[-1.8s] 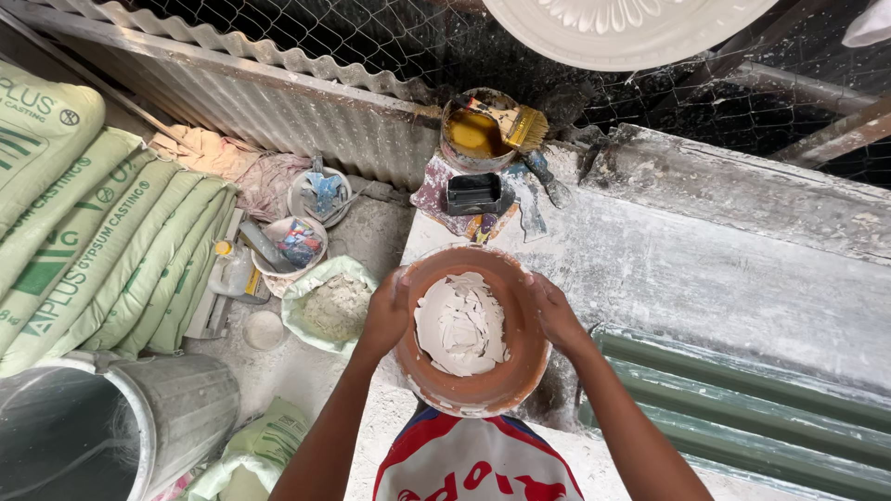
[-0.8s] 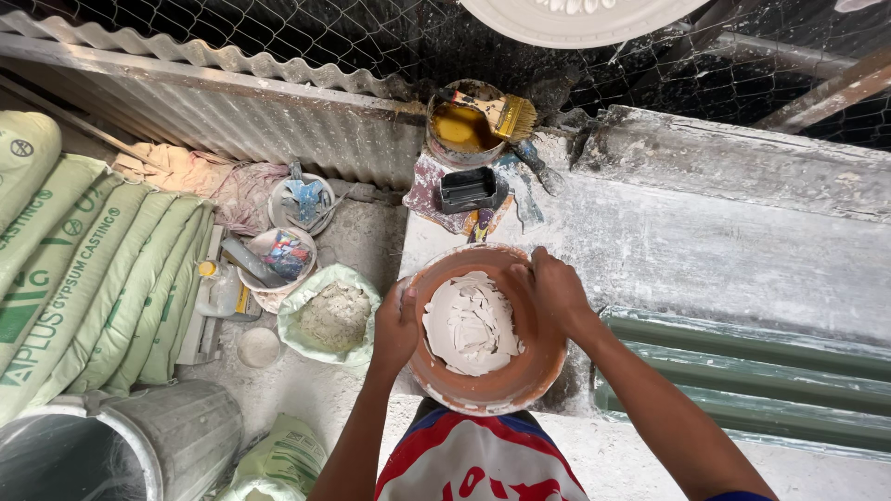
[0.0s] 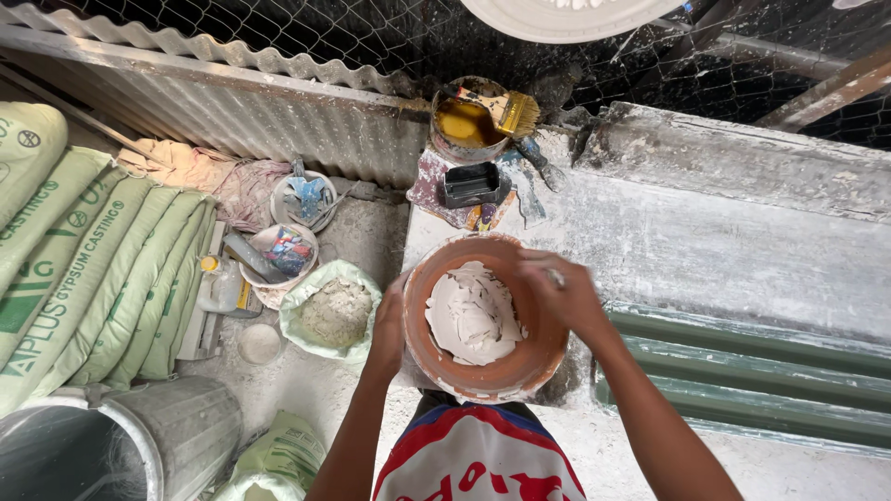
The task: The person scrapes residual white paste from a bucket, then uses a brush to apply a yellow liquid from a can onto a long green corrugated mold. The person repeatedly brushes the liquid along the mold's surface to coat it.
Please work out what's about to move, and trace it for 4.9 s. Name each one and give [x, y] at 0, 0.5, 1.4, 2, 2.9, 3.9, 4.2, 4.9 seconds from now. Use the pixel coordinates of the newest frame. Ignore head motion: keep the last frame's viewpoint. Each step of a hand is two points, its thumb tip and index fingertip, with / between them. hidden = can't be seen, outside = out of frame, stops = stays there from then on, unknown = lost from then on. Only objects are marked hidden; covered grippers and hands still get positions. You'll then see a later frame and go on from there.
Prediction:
orange plastic bucket: [484, 319] [509, 315] [473, 305] [479, 346] [305, 369] [252, 325] [304, 274] [459, 310]
left hand: [396, 289]/[411, 273] [420, 318]/[440, 313] [420, 313]/[449, 308] [413, 325]/[439, 318] [233, 438]/[254, 408] [314, 342]/[254, 307] [283, 372]/[209, 342] [355, 303]/[384, 289]
right hand: [532, 274]/[525, 269] [529, 345]/[524, 331] [522, 311]/[523, 294] [494, 336]/[498, 310] [363, 303]/[350, 322] [356, 274]/[325, 277] [381, 239]/[356, 242] [521, 311]/[524, 265]

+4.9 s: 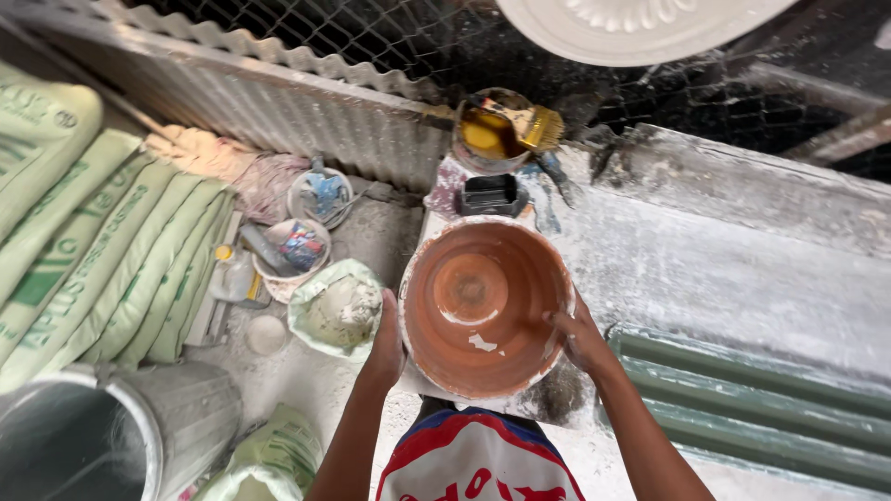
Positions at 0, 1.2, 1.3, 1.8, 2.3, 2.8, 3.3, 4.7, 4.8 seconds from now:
orange plastic bucket: [486, 309] [514, 304] [518, 306] [538, 305] [567, 321] [514, 332] [517, 326] [487, 315] [490, 309]
putty knife with purple and yellow handle: hidden hidden hidden [496, 221] [507, 229] [486, 230] [444, 271] [508, 266] [515, 267]
small black rectangular container: [490, 193] [490, 193] [490, 193] [490, 193] [490, 193] [484, 186] [467, 194] stops
left hand: [385, 292]/[413, 282] [500, 354]/[502, 348] [468, 353]/[472, 347] [435, 287]/[429, 269] [475, 274]/[494, 250] [461, 268]/[461, 243] [425, 309]/[419, 287] [509, 307]/[497, 280] [507, 314]/[495, 285]
right hand: [549, 315]/[555, 271] [581, 314]/[587, 268] [586, 313]/[594, 273] [606, 325]/[615, 322] [648, 323]/[646, 322] [589, 314]/[586, 299] [593, 279]/[572, 270] [561, 234]/[524, 237] [562, 235]/[525, 237]

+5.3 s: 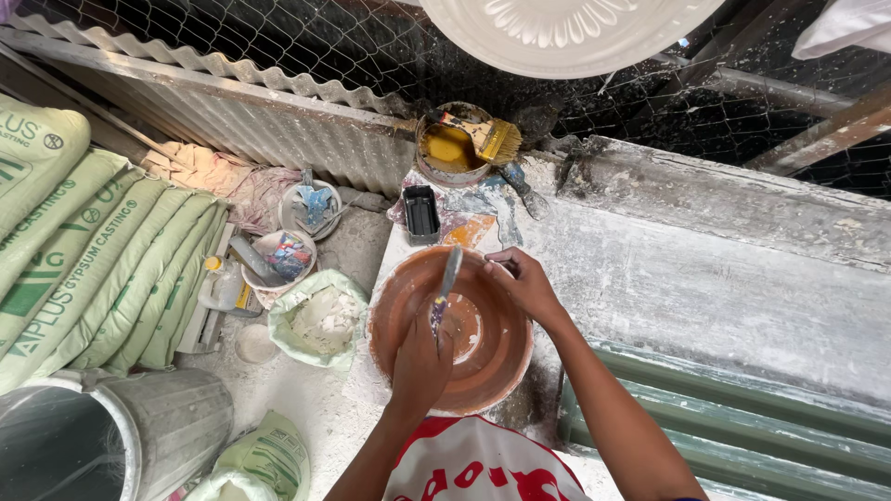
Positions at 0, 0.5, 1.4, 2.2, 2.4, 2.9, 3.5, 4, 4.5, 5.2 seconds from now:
orange plastic bucket: [451, 330] [453, 332] [456, 333] [442, 339] [444, 340] [430, 338] [427, 341] [434, 333] [428, 337] [410, 343]
putty knife with purple and yellow handle: [444, 292] [453, 300] [473, 315] [453, 310] [458, 317] [461, 316] [441, 322] [441, 331] [456, 303] hidden
left hand: [447, 332]/[433, 298] [453, 341]/[441, 311] [459, 338]/[458, 314] [454, 315]/[456, 310] [454, 341]/[456, 324] [449, 333]/[445, 313] [441, 316]/[440, 314] [441, 330]/[440, 324] [450, 336]/[449, 329] [392, 330]/[389, 322]
right hand: [490, 266]/[489, 261] [515, 254]/[508, 242] [520, 263]/[497, 270] [483, 313]/[452, 282] [468, 312]/[437, 284] [453, 301]/[426, 274] [436, 296]/[408, 273] [440, 286]/[418, 261] [426, 291]/[404, 269] [404, 295]/[387, 275]

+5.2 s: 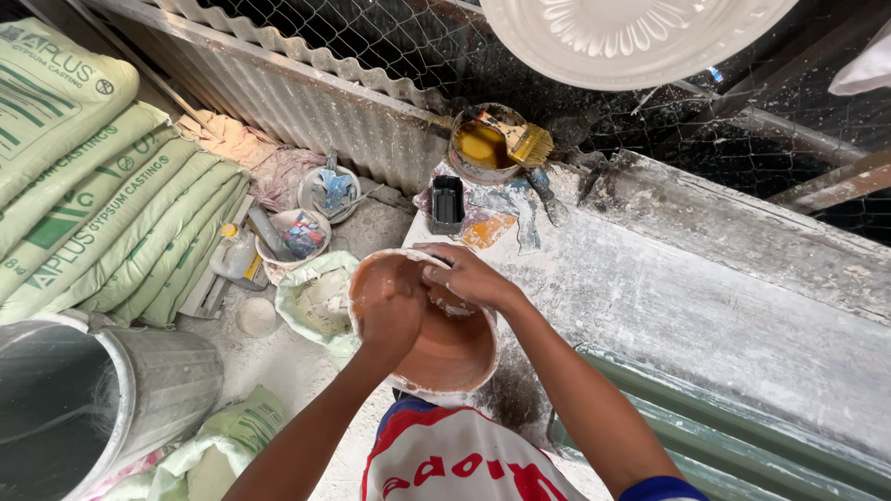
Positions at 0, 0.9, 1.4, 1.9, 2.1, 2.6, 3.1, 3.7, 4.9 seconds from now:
orange plastic bucket: [425, 320] [366, 249] [277, 243] [372, 172] [445, 186] [560, 254] [585, 281] [609, 318] [581, 328]
putty knife with purple and yellow handle: hidden hidden hidden [404, 346] [357, 343] [387, 335] [422, 310] [487, 243] [526, 226]
wide yellow paintbrush: [521, 141] [521, 141] [521, 141] [521, 141] [521, 141] [521, 141] [521, 141] [521, 141] [510, 125]
left hand: [406, 310]/[404, 302] [398, 303]/[391, 286] [317, 283]/[305, 275] [404, 368]/[393, 365] [377, 359]/[367, 359] [389, 364]/[379, 363] [412, 330]/[401, 327] [475, 286]/[486, 259] [509, 133]/[509, 122]
right hand: [428, 273]/[416, 252] [444, 308]/[427, 237] [356, 274]/[330, 266] [421, 249]/[446, 203] [496, 265]/[524, 214] [588, 318]/[623, 293] [605, 340]/[628, 324] [628, 374]/[617, 364] [603, 382]/[591, 376]

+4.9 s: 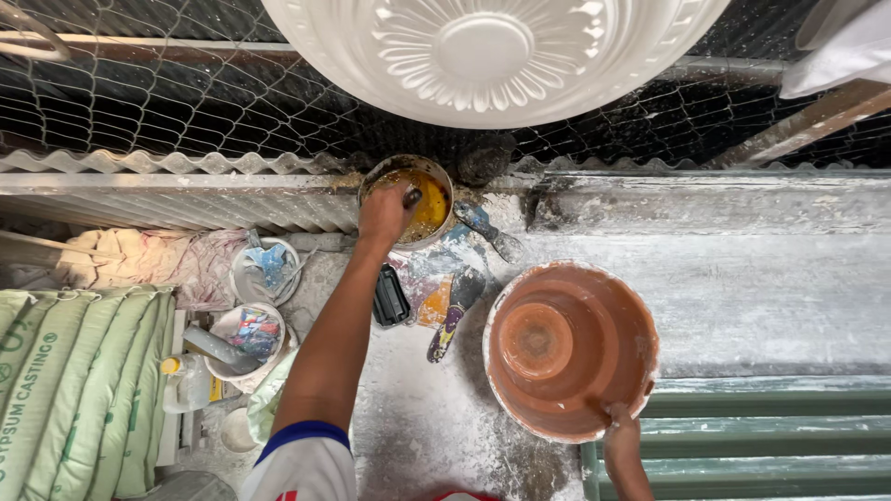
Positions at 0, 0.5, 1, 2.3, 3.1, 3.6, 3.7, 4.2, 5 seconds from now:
orange plastic bucket: [571, 351] [566, 351] [529, 348] [499, 364] [487, 377] [486, 363] [489, 363] [495, 375] [481, 383]
wide yellow paintbrush: [409, 199] [384, 204] [441, 343] [503, 429] [481, 392] [491, 412] [523, 442] [497, 437] [496, 437]
left hand: [413, 203]/[408, 191] [394, 199]/[389, 185] [435, 323]/[439, 300] [517, 430]/[514, 414] [484, 376]/[476, 369] [492, 397]/[485, 390] [514, 419]/[509, 410] [514, 429]/[507, 410] [501, 423]/[494, 411]
right hand: [615, 400]/[601, 397] [605, 397]/[591, 396] [578, 403]/[576, 390] [567, 415]/[572, 366] [556, 425]/[550, 356] [544, 431]/[565, 380] [539, 428]/[555, 384] [562, 431]/[565, 366] [534, 444]/[556, 388]

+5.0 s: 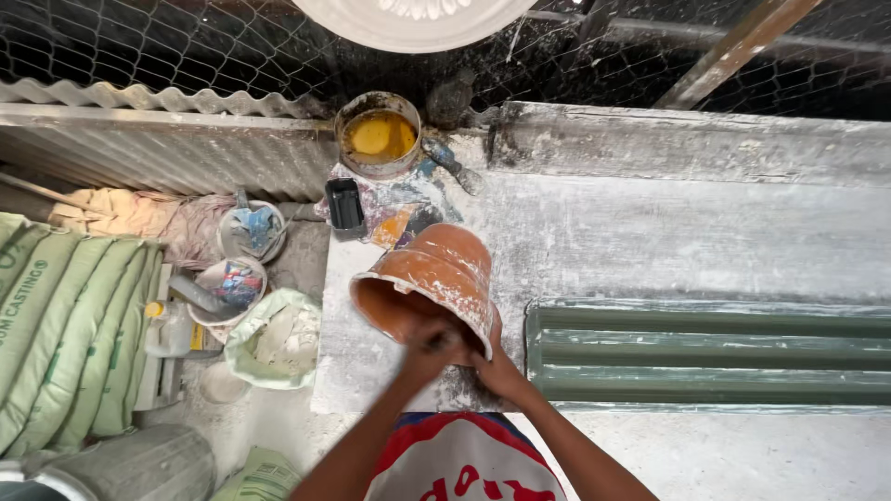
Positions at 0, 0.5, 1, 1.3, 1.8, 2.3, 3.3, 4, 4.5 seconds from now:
wide yellow paintbrush: [439, 338] [415, 308] [393, 295] [409, 333] [419, 314] [388, 302] [423, 305] [377, 328] [419, 318]
left hand: [448, 333]/[443, 323] [434, 318]/[425, 319] [420, 300]/[416, 299] [417, 329]/[414, 326] [418, 316]/[413, 307] [414, 308]/[410, 299] [444, 301]/[441, 290] [375, 319]/[379, 303] [414, 310]/[417, 296]
right hand: [475, 349]/[497, 298] [484, 343]/[503, 283] [460, 344]/[468, 322] [463, 351]/[486, 314] [488, 343]/[501, 282] [459, 351]/[458, 349] [467, 345]/[484, 291] [464, 351]/[492, 313] [482, 344]/[502, 289]

